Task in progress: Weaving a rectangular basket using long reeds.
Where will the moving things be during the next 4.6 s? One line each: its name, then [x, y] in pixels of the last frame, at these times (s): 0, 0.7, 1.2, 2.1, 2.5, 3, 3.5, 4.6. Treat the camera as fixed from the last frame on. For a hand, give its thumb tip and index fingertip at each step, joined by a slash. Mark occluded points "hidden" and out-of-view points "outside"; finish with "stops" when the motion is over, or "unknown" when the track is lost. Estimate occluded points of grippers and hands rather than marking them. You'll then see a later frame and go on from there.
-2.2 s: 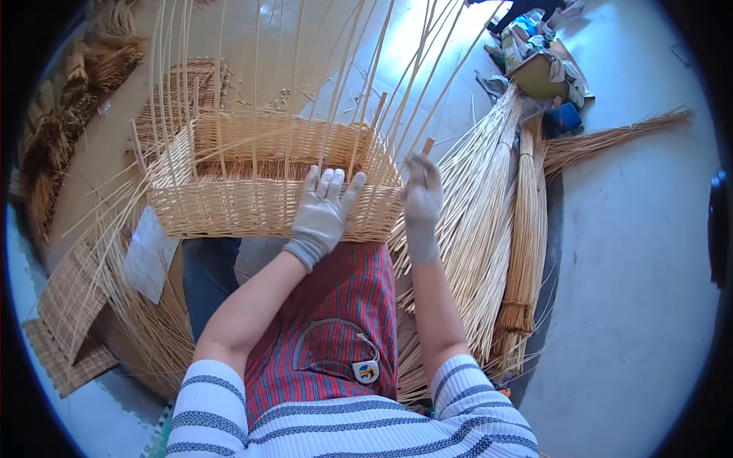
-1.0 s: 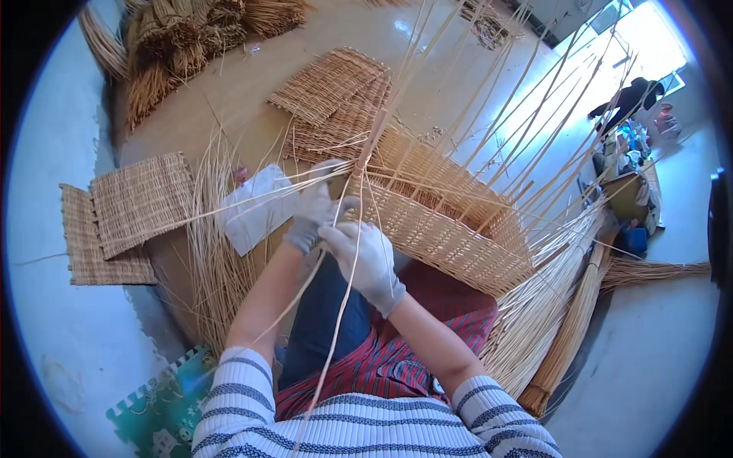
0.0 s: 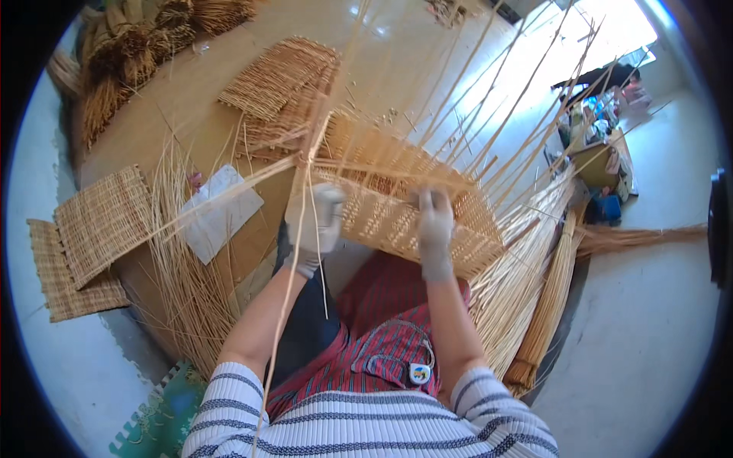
rectangular woven reed basket: [395, 197] [415, 205] [400, 200] [415, 200] [411, 197] [406, 197] [415, 198] [412, 197]
long thin weaving reed: [395, 175] [424, 159] [463, 156] hidden hidden hidden hidden hidden
left hand: [344, 202]/[335, 177] [388, 224]/[408, 198] [446, 234]/[463, 222] [294, 183]/[292, 176] [325, 210]/[337, 170] [374, 220]/[395, 190] [426, 238]/[446, 210] [257, 192]/[272, 181]
right hand: [423, 192]/[421, 183] [479, 197]/[508, 185] [495, 255]/[507, 242] [393, 202]/[391, 201] [392, 138]/[397, 125] [432, 182]/[437, 170] [475, 195]/[481, 175] [267, 216]/[261, 197]

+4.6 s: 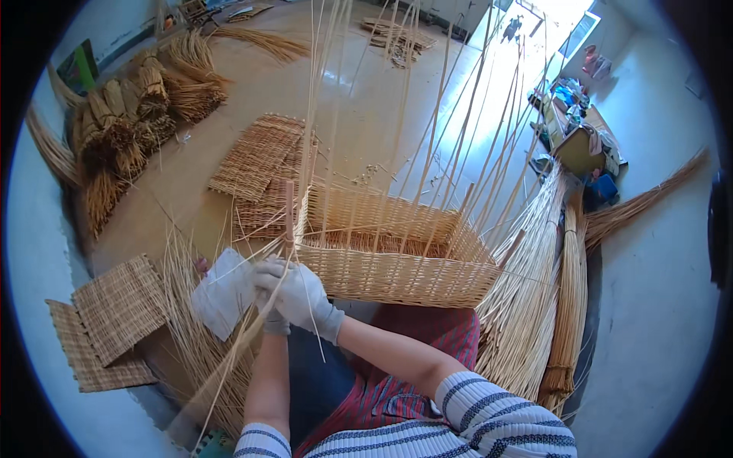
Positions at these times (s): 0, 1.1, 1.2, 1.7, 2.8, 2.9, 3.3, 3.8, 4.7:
rectangular woven reed basket: [392, 250] [392, 250] [386, 251] [387, 249] [386, 252] [386, 252] [387, 257] [378, 256] [381, 253]
left hand: [256, 271]/[267, 259] [288, 256]/[294, 225] [284, 256]/[294, 228] [300, 251]/[300, 238] [392, 278]/[401, 243] [389, 273]/[402, 244] [330, 262]/[321, 260] [288, 266]/[279, 259] [386, 275]/[387, 241]
right hand: [265, 291]/[256, 275] [284, 295]/[280, 288] [283, 299]/[276, 290] [345, 235]/[345, 227] [434, 236]/[434, 224] [431, 210]/[441, 183] [407, 287]/[402, 277] [323, 284]/[318, 275] [417, 211]/[419, 189]

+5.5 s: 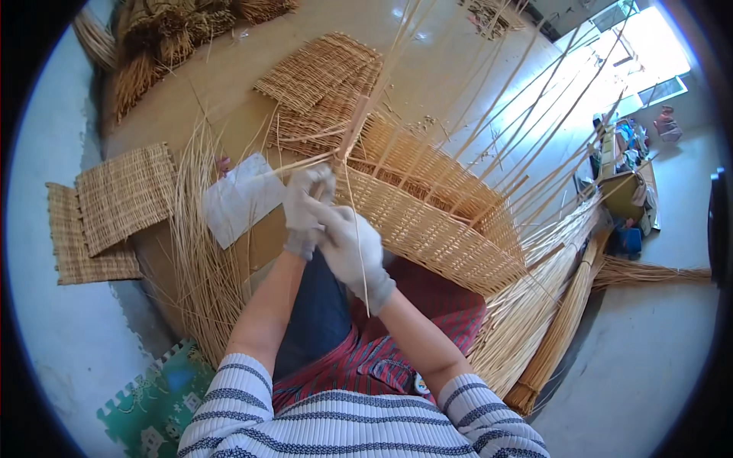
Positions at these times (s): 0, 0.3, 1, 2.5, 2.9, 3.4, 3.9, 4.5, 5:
left hand: [330, 181]/[321, 175] [358, 185]/[356, 150] [356, 179]/[333, 169] [340, 180]/[328, 149] [338, 185]/[327, 154] [381, 223]/[389, 176] [332, 183]/[317, 170] [351, 176]/[335, 156] [347, 163]/[334, 152]
right hand: [321, 231]/[311, 209] [404, 202]/[400, 196] [445, 221]/[442, 216] [425, 205]/[412, 199] [416, 222]/[405, 217] [429, 146]/[437, 123] [383, 265]/[374, 253] [393, 209]/[391, 200] [405, 163]/[426, 124]

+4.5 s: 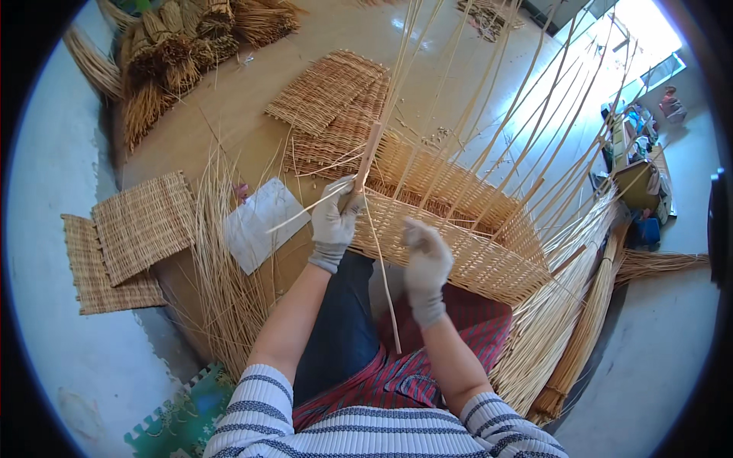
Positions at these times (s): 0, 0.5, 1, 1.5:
rectangular woven reed basket: [447, 218] [452, 223] [481, 249] [481, 249]
left hand: [369, 201]/[352, 182] [364, 187]/[350, 177] [416, 297]/[417, 282] [428, 342]/[434, 338]
right hand: [413, 231]/[410, 222] [421, 184]/[439, 143] [484, 378]/[484, 378] [421, 379]/[422, 381]

